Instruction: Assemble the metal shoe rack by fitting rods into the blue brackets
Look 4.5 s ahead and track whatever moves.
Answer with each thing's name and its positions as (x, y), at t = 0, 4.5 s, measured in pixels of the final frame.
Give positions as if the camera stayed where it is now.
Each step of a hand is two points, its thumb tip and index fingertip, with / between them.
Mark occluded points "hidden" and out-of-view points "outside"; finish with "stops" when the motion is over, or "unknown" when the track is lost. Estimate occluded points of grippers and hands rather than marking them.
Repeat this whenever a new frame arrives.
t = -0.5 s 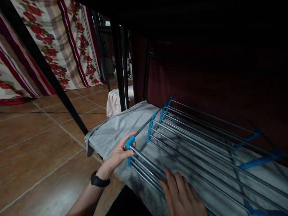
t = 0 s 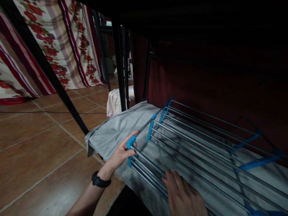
metal shoe rack with blue brackets: (198, 153) (258, 171)
bunch of metal rods: (173, 191) outside
right hand: (167, 183)/(165, 173) outside

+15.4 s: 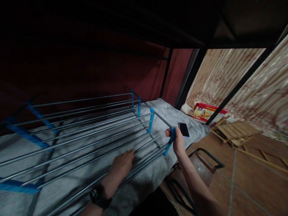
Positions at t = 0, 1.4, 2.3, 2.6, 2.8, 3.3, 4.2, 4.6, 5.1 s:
metal shoe rack with blue brackets: (94, 141) (100, 137) (98, 143) (100, 149) (100, 149) (100, 149) (100, 149) (103, 144) (101, 141)
bunch of metal rods: (115, 177) (115, 179) (108, 194) (124, 182) (133, 176) (138, 169) (127, 180) stops
left hand: (132, 157)/(134, 153) (143, 157)/(143, 158) (131, 168)/(137, 158) (129, 176)/(132, 169) (137, 175)/(138, 169) (127, 180)/(129, 173) (109, 185)/(112, 175) (10, 198)/outside (3, 187)/outside

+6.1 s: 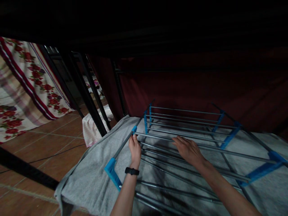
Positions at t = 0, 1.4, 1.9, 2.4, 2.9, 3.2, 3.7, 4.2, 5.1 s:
metal shoe rack with blue brackets: (189, 150) (178, 143) (181, 140) (185, 141) (186, 141) (186, 141) (187, 141) (186, 142) (190, 143)
left hand: (135, 135)/(137, 135) (214, 168)/(219, 163) (218, 163)/(227, 163) (224, 164)/(231, 163) (252, 171)/(249, 169) (254, 170)/(253, 166) (255, 168)/(252, 167) (256, 168)/(250, 167) (252, 158)/(264, 155)
right hand: (174, 144)/(173, 144) (253, 180)/(255, 168) (250, 176)/(247, 164) (247, 172)/(246, 166) (250, 174)/(246, 168) (250, 172)/(246, 167) (249, 171)/(245, 165) (248, 172)/(245, 167) (264, 158)/(263, 149)

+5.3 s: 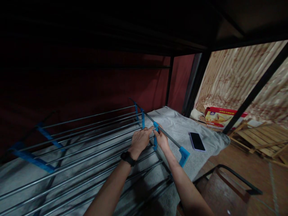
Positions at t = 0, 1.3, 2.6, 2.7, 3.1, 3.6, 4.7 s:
metal shoe rack with blue brackets: (104, 153) (105, 153) (100, 161) (100, 160) (105, 157) (104, 155) (107, 152)
left hand: (149, 133)/(154, 128) (150, 134)/(154, 128) (150, 144)/(156, 138) (145, 154)/(152, 148) (130, 167)/(137, 158) (135, 158)/(139, 151) (148, 149)/(153, 142)
right hand: (155, 130)/(154, 124) (154, 131)/(153, 126) (155, 132)/(153, 128) (154, 133)/(153, 128) (156, 150)/(154, 143) (154, 148)/(153, 143) (155, 145)/(154, 143)

